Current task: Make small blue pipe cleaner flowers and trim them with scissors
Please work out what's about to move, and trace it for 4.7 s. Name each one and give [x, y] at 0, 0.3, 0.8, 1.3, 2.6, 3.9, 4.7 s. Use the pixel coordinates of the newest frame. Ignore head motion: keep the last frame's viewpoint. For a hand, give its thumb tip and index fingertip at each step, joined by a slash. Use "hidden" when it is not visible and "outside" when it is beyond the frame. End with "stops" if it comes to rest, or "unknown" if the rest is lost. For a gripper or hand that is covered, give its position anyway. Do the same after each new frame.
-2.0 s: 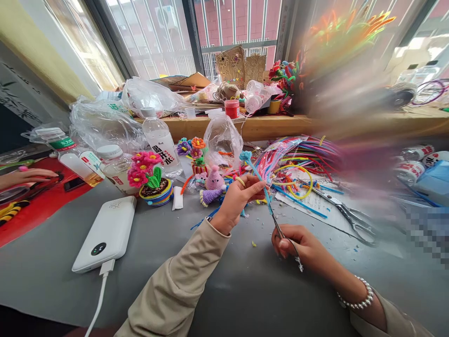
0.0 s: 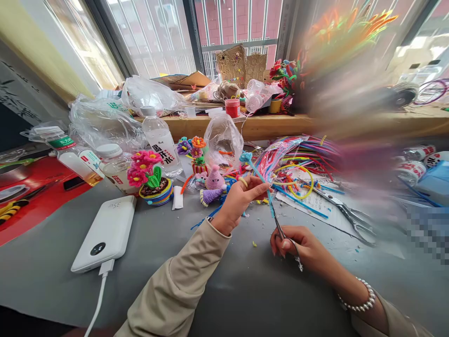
light blue pipe cleaner flower: [262, 182] [261, 182] [271, 189] [268, 191] [267, 191] [264, 188] [268, 192]
small silver scissors: [282, 235] [283, 235] [291, 220] [292, 221] [278, 237] [283, 232] [280, 234]
left hand: [272, 186]/[264, 188] [269, 183]/[261, 184] [281, 195]/[272, 195] [274, 187]/[268, 190] [272, 186]/[267, 189] [267, 181]/[262, 184] [274, 186]/[267, 189]
right hand: [279, 241]/[281, 258] [277, 239]/[286, 258] [278, 225]/[279, 236] [278, 229]/[280, 239] [288, 249]/[278, 268] [293, 241]/[274, 255] [285, 245]/[284, 262]

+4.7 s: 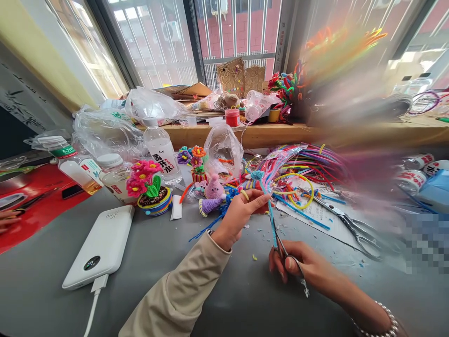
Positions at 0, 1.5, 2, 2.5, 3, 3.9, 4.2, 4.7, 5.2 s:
right hand: [286, 260]/[285, 277] [291, 272]/[283, 285] [298, 266]/[287, 282] [296, 267]/[286, 291] [290, 254]/[286, 280] [292, 259]/[287, 285] [290, 259]/[288, 284] [286, 254]/[287, 282] [292, 268]/[279, 287]

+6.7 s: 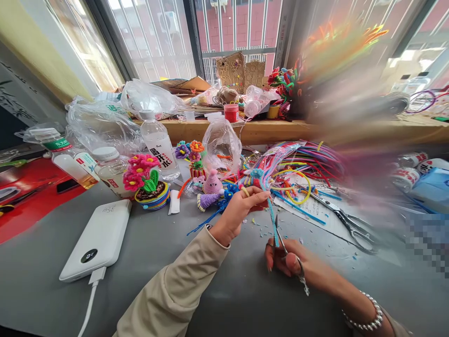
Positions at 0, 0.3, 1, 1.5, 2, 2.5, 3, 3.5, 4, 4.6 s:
small silver scissors: [281, 243] [280, 245] [279, 244] [280, 245] [281, 245] [283, 244] [282, 239] [292, 233] [294, 236] [285, 243]
left hand: [272, 194]/[265, 200] [277, 198]/[268, 205] [272, 194]/[263, 202] [269, 191]/[259, 200] [277, 201]/[268, 209] [274, 197]/[264, 205] [273, 196]/[265, 204] [277, 199]/[271, 204] [278, 199]/[271, 202] [273, 194]/[267, 198]
right hand: [290, 256]/[273, 271] [288, 256]/[274, 273] [277, 250]/[277, 272] [273, 248]/[286, 273] [289, 255]/[278, 272] [279, 249]/[281, 270] [278, 243]/[289, 268] [274, 241]/[279, 250] [275, 248]/[283, 256] [293, 253]/[273, 266]

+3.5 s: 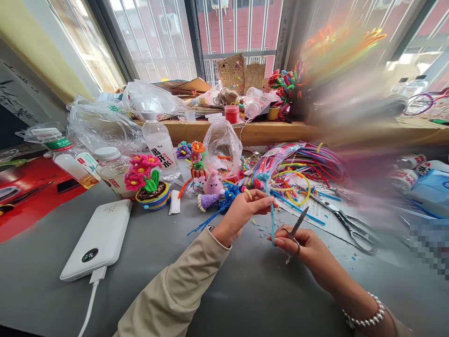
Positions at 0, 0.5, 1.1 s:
small silver scissors: [293, 233] [294, 236] [285, 243]
right hand: [274, 241]/[279, 250] [276, 248]/[283, 256] [294, 252]/[273, 266]

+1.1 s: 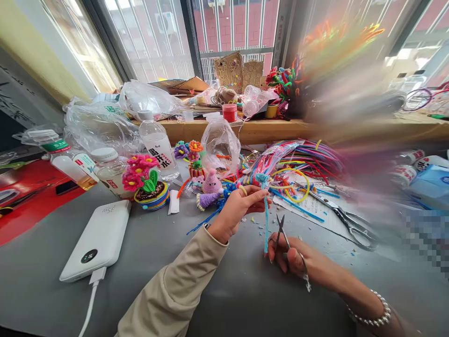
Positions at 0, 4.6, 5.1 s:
right hand: [291, 249]/[272, 263] [269, 246]/[282, 271] [268, 246]/[283, 271]

